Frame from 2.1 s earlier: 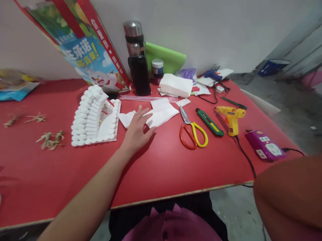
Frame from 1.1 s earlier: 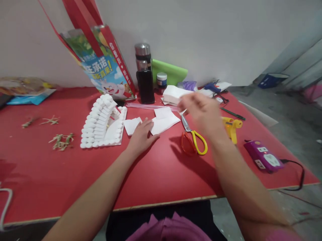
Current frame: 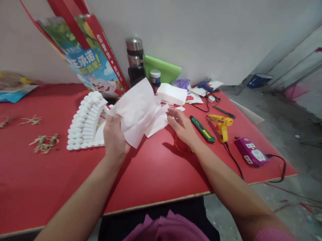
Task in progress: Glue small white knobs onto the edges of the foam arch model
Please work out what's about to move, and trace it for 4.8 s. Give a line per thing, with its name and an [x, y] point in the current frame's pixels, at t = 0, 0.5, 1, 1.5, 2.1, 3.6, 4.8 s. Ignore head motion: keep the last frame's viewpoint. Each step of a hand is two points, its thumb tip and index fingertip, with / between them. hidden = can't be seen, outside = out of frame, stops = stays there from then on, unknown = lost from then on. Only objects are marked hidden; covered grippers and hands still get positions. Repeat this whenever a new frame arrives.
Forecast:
white tissue sheet: [135, 111] [150, 121] [148, 119] [153, 116] [153, 123] [158, 126] [155, 126]
left hand: [120, 114]/[122, 112] [136, 124]/[144, 116] [134, 125]/[142, 116] [132, 123]/[138, 115] [149, 129]/[138, 111] [147, 128]/[150, 129] [150, 130]/[138, 116]
right hand: [167, 117]/[166, 112] [165, 119]/[162, 111] [164, 122]/[157, 120] [164, 129]/[160, 123] [168, 128]/[171, 106] [171, 124]/[170, 123] [164, 128]/[163, 117]

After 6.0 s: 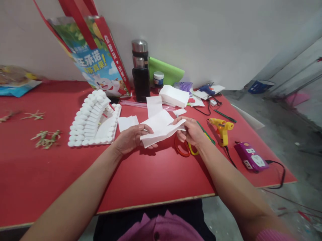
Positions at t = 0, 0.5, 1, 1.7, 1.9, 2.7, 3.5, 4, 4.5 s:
red and yellow scissors: [186, 145] [186, 145] [186, 145] [186, 145] [185, 137] [187, 132] [178, 138] stops
white tissue sheet: [163, 134] [158, 142] [158, 136] [163, 131] [156, 124] [146, 114] [157, 120] [157, 120] [151, 129]
left hand: [146, 128]/[151, 133] [157, 149]/[159, 143] [158, 143]/[160, 144] [159, 139]/[157, 143] [156, 131]/[153, 135] [150, 125]/[146, 127] [159, 131]/[157, 134] [159, 131]/[155, 134] [157, 131]/[155, 132]
right hand: [177, 123]/[175, 124] [171, 129]/[170, 133] [168, 124]/[168, 119] [171, 128]/[180, 130] [183, 139]/[187, 134] [179, 141]/[182, 133] [169, 147]/[173, 140] [166, 146]/[172, 141] [165, 146]/[172, 140]

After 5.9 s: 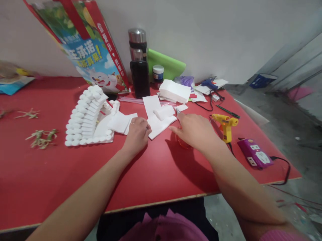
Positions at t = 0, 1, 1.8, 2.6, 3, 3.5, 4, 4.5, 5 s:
red and yellow scissors: [182, 131] [193, 141] stops
white tissue sheet: [160, 125] [154, 126] [150, 116] [157, 133] [160, 129] [163, 133] [163, 133] [159, 128] [159, 125]
left hand: [150, 129]/[150, 132] [142, 125]/[143, 127] [130, 116]/[136, 106] [154, 125]/[151, 126] [153, 129]/[152, 125] [151, 130]/[150, 128] [147, 133]/[151, 131] [152, 130]/[150, 119] [150, 122]/[146, 121]
right hand: [171, 126]/[179, 123] [166, 128]/[165, 128] [168, 117]/[163, 109] [167, 131]/[168, 130] [173, 129]/[170, 120] [176, 126]/[173, 122] [177, 122]/[175, 121] [170, 125]/[169, 115] [169, 125]/[168, 119]

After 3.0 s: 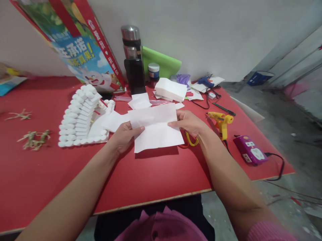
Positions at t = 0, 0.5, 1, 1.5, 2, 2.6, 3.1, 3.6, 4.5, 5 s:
red and yellow scissors: [188, 139] [188, 139] [188, 139] [188, 139] [188, 139] [188, 139] [188, 139] [188, 139] [188, 139] [179, 129]
white tissue sheet: [155, 128] [157, 133] [158, 132] [154, 128] [153, 124] [159, 128] [161, 132] [158, 136] [159, 135] [156, 124]
left hand: [147, 128]/[147, 124] [145, 129]/[144, 128] [142, 133]/[146, 130] [146, 130]/[144, 118] [145, 121]/[141, 121] [143, 134]/[145, 131] [152, 140]/[142, 135] [152, 150]/[157, 146] [159, 149]/[161, 148] [153, 136]/[155, 137]
right hand: [167, 128]/[165, 119] [170, 125]/[168, 121] [172, 121]/[170, 120] [165, 124]/[164, 114] [163, 124]/[163, 118] [177, 127]/[173, 124] [186, 129]/[171, 133] [167, 127]/[169, 125] [168, 123]/[168, 123] [187, 134]/[184, 125]

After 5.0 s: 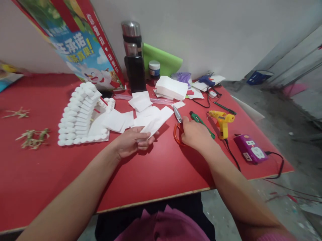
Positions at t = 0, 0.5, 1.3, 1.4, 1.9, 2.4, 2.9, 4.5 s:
red and yellow scissors: [180, 127] [186, 124] [181, 133] [181, 133] [179, 134] [179, 133] [179, 133] [181, 123]
white tissue sheet: [157, 123] [152, 115] [142, 114] [142, 112] [153, 125] [153, 125] [152, 126] [114, 116]
left hand: [155, 135]/[156, 136] [151, 124]/[153, 128] [142, 116]/[149, 119] [144, 116]/[150, 120] [156, 124]/[153, 132] [156, 124]/[154, 133] [156, 125]/[158, 133] [146, 120]/[151, 117]
right hand: [188, 133]/[185, 124] [183, 127]/[184, 123] [179, 145]/[176, 136] [180, 146]/[177, 137] [177, 149]/[176, 138] [174, 145]/[174, 137] [173, 143]/[174, 136] unknown

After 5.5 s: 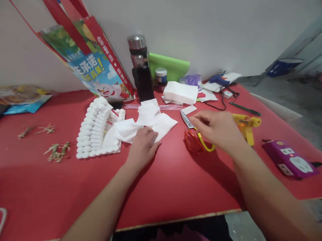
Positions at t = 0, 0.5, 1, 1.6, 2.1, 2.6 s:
white tissue sheet: [161, 126] [160, 127] [151, 122] [165, 125] [171, 126] [169, 126]
left hand: [159, 142]/[159, 138] [153, 135]/[155, 138] [141, 125]/[147, 120] [143, 132]/[140, 129] [157, 133]/[155, 128] [152, 132]/[149, 124]
right hand: [193, 119]/[196, 126] [191, 127]/[197, 131] [165, 122]/[162, 121] [178, 121]/[182, 110] [181, 124]/[180, 122] [182, 127]/[179, 121]

